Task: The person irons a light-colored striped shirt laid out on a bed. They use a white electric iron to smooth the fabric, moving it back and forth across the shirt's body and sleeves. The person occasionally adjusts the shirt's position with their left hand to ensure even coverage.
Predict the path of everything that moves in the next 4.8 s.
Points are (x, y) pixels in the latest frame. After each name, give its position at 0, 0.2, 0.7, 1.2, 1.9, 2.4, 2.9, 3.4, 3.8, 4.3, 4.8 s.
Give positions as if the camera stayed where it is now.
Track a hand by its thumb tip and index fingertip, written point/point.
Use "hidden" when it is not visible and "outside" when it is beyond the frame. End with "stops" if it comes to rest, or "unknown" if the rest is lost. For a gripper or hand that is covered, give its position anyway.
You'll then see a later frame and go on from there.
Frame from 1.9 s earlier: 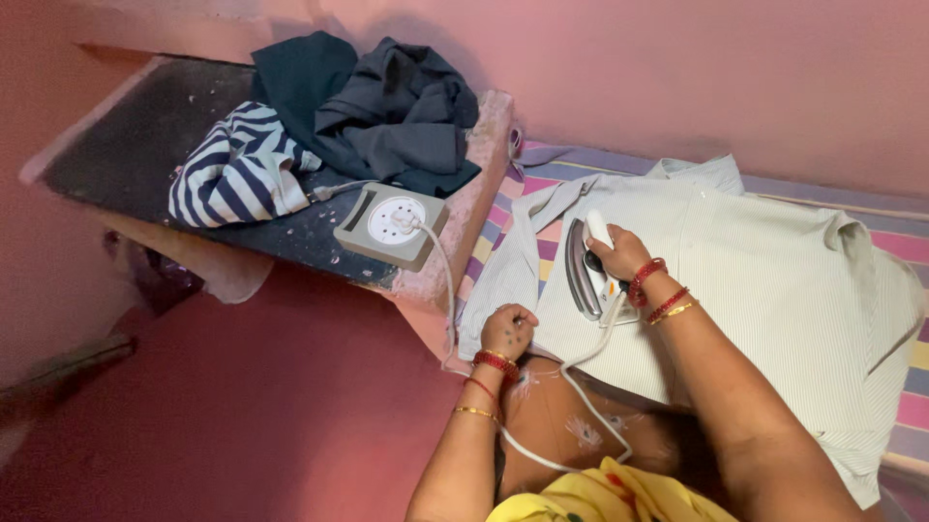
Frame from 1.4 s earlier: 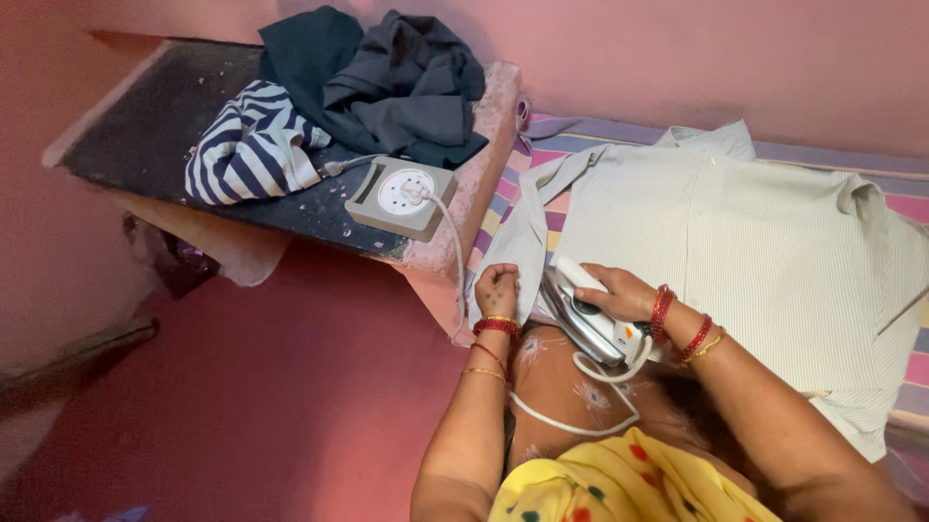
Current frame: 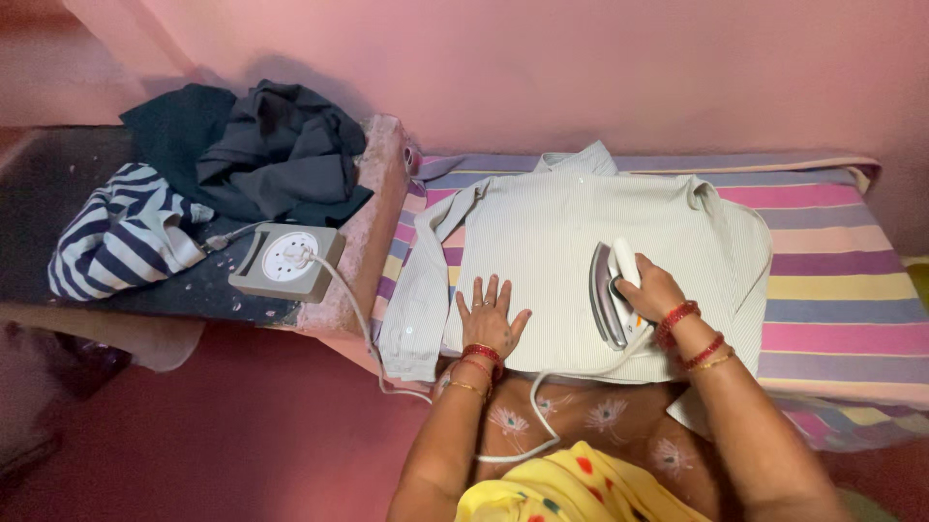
white electric iron: (617, 293) (614, 272) (652, 294) (673, 276) (706, 272) (684, 314) (717, 273) (696, 238) (678, 272) (678, 322) (632, 344)
left hand: (528, 312)/(504, 282) (523, 309)/(502, 283) (517, 311)/(503, 288) (512, 311)/(500, 290) stops
right hand: (620, 283)/(630, 262) (615, 259)/(621, 238) (655, 283)/(669, 267) (676, 260)/(699, 250) (711, 259)/(730, 245) (688, 306)/(697, 270) (721, 256)/(736, 239) (707, 224)/(725, 213) (681, 263)/(688, 241) (713, 324)/(675, 293) (658, 346)/(622, 314)

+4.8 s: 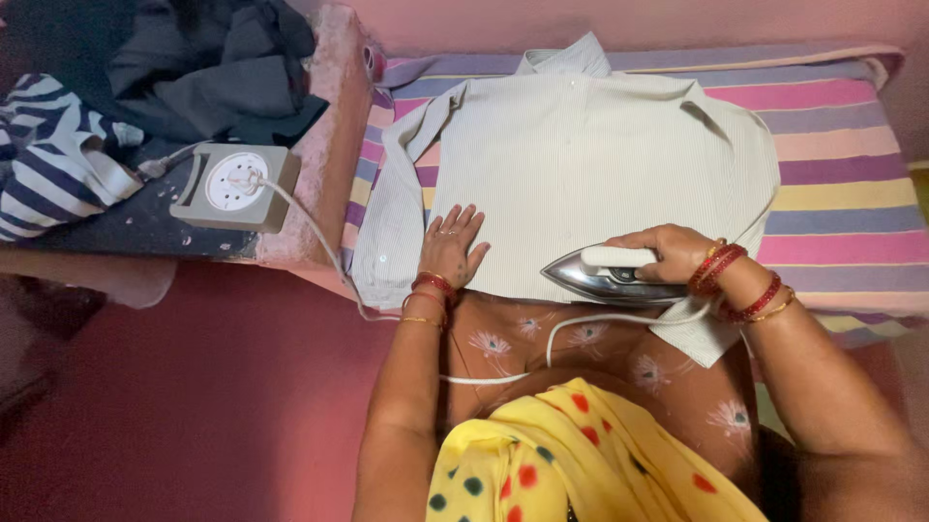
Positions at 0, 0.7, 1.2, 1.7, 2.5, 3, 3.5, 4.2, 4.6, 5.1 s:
white electric iron: (614, 276) (558, 290) (539, 281) (529, 227) (534, 176) (531, 178) (539, 250) (613, 215) (644, 239) (609, 232)
left hand: (486, 245)/(478, 214) (459, 231)/(465, 230) (460, 230)/(464, 227) (458, 232)/(464, 227) (468, 237)/(467, 233) (471, 235)/(467, 229) (470, 234)/(468, 235) stops
right hand: (641, 277)/(605, 245) (566, 284)/(556, 250) (532, 264)/(533, 262) (532, 195)/(532, 200) (535, 138)/(541, 147) (529, 145)/(532, 155) (541, 217)/(541, 225) (614, 200)/(609, 193) (648, 227)/(633, 210) (611, 222)/(605, 186)

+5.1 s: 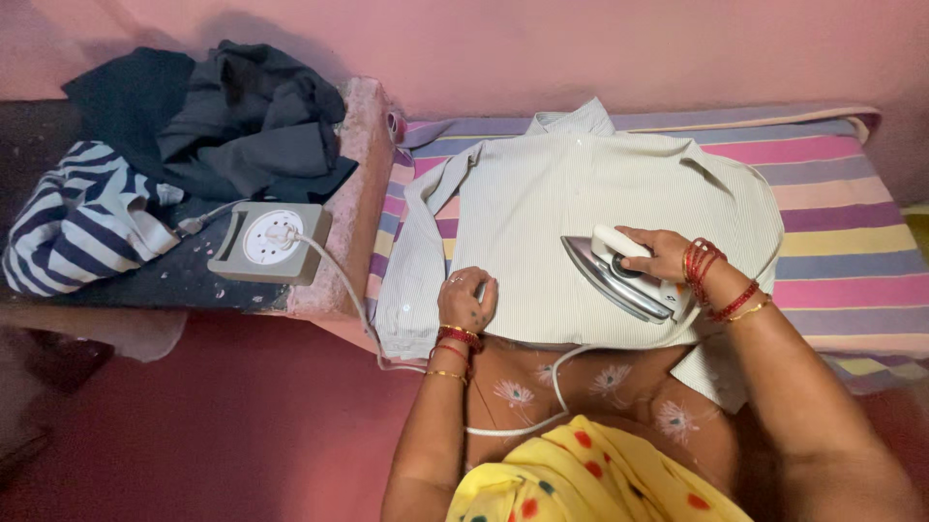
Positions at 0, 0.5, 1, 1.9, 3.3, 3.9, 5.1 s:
white electric iron: (623, 274) (649, 318) (636, 328) (655, 276) (702, 251) outside (908, 285)
light pinstriped shirt: (576, 232) (576, 232) (576, 232) (576, 232) (576, 232) (576, 232) (605, 250)
right hand: (625, 265)/(616, 231) (671, 322)/(649, 290) (653, 325)/(629, 294) (673, 268)/(657, 244) (686, 246)/(690, 241) (897, 245)/(926, 241) (784, 314)/(814, 304)

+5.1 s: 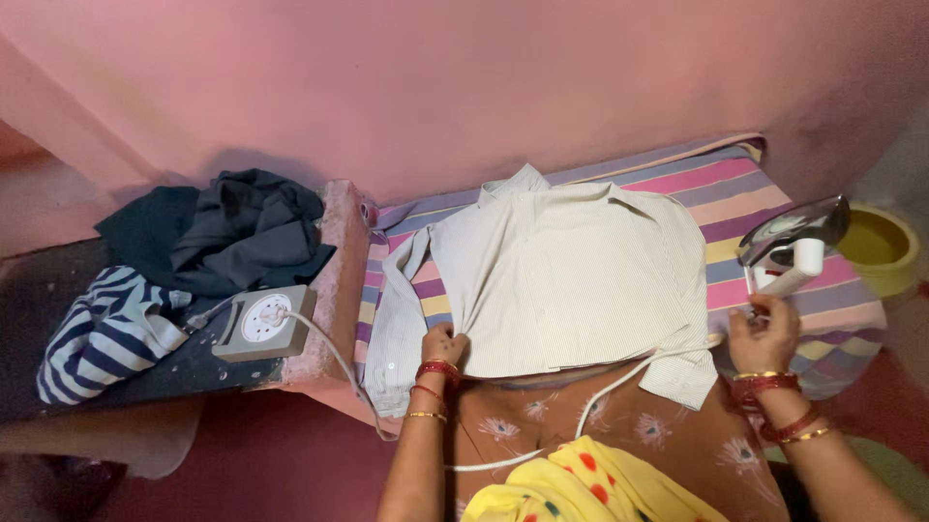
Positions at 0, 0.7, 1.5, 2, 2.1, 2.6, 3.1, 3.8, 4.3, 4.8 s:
light pinstriped shirt: (559, 283) (568, 305) (507, 346) (507, 353) (502, 351) (482, 395) (471, 390) (486, 346) (600, 363) (575, 336)
left hand: (461, 336)/(457, 333) (477, 431)/(467, 429) (418, 334)/(434, 326) (476, 369)/(461, 339) (455, 352)/(457, 341) (480, 520)/(489, 505) (498, 517)/(512, 504) (373, 452)/(377, 441) (17, 360)/outside (303, 225)/(294, 212)
right hand: (733, 314)/(756, 300) (662, 292)/(676, 278) (555, 438)/(511, 440) (543, 441)/(510, 428) (544, 439)/(517, 423) (534, 349)/(528, 340) (413, 388)/(387, 392) (598, 222)/(602, 214) unknown

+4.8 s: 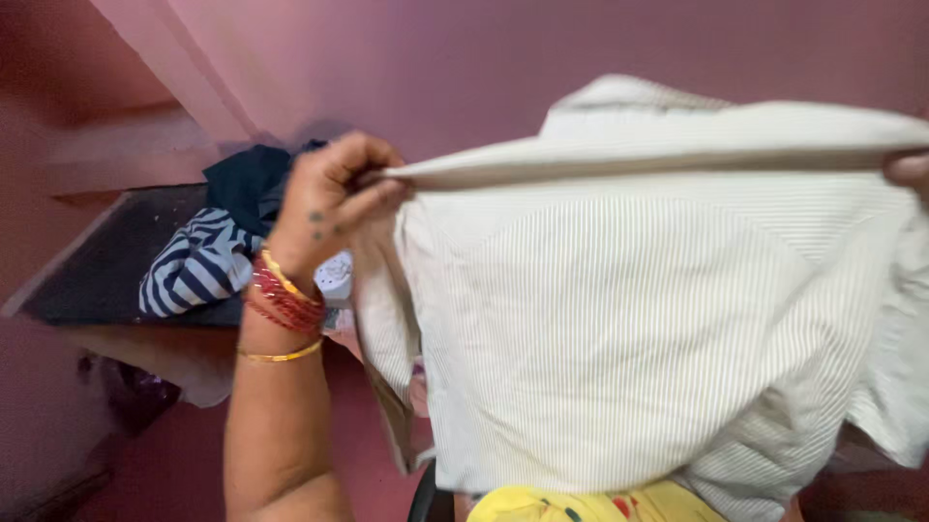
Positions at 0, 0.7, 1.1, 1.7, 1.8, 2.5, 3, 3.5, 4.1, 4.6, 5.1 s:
light pinstriped shirt: (617, 319) (599, 280) (605, 282) (588, 295) (589, 301) (597, 304) (606, 312) (604, 306) (596, 312) (597, 298) (597, 298)
left hand: (403, 182)/(398, 170) (500, 178)/(503, 179) (508, 187)/(509, 186) (536, 267)/(523, 245) (518, 272)/(500, 248) (484, 349)/(463, 334) (480, 362)/(481, 356) (467, 361)/(462, 359) (514, 279)/(492, 258) (566, 242)/(549, 223) (536, 251)/(512, 232)

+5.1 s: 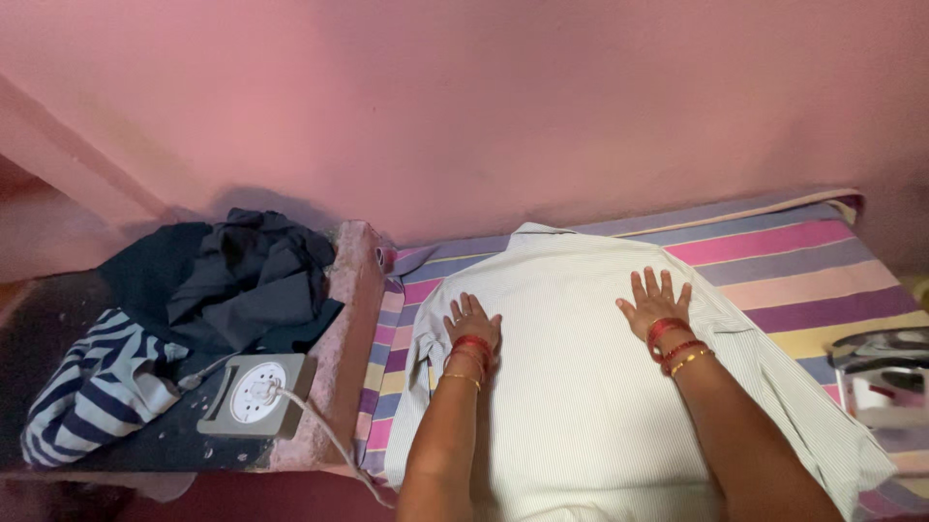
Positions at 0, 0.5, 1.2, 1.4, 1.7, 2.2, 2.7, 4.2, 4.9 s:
white electric iron: (884, 377) (884, 377) (865, 348) (898, 332) outside outside hidden outside (898, 456)
light pinstriped shirt: (573, 377) (573, 377) (573, 377) (573, 377) (573, 377) (559, 393) (558, 389) (546, 381) (537, 377)
left hand: (498, 318)/(468, 295) (488, 421)/(452, 389) (530, 507)/(518, 474) outside/(569, 509) outside outside outside (676, 295)/(679, 276) (694, 281)/(694, 262)
right hand: (620, 302)/(635, 274) (664, 415)/(678, 372) (824, 365)/(863, 360) (863, 355)/(883, 350) outside outside outside outside (917, 492)/outside

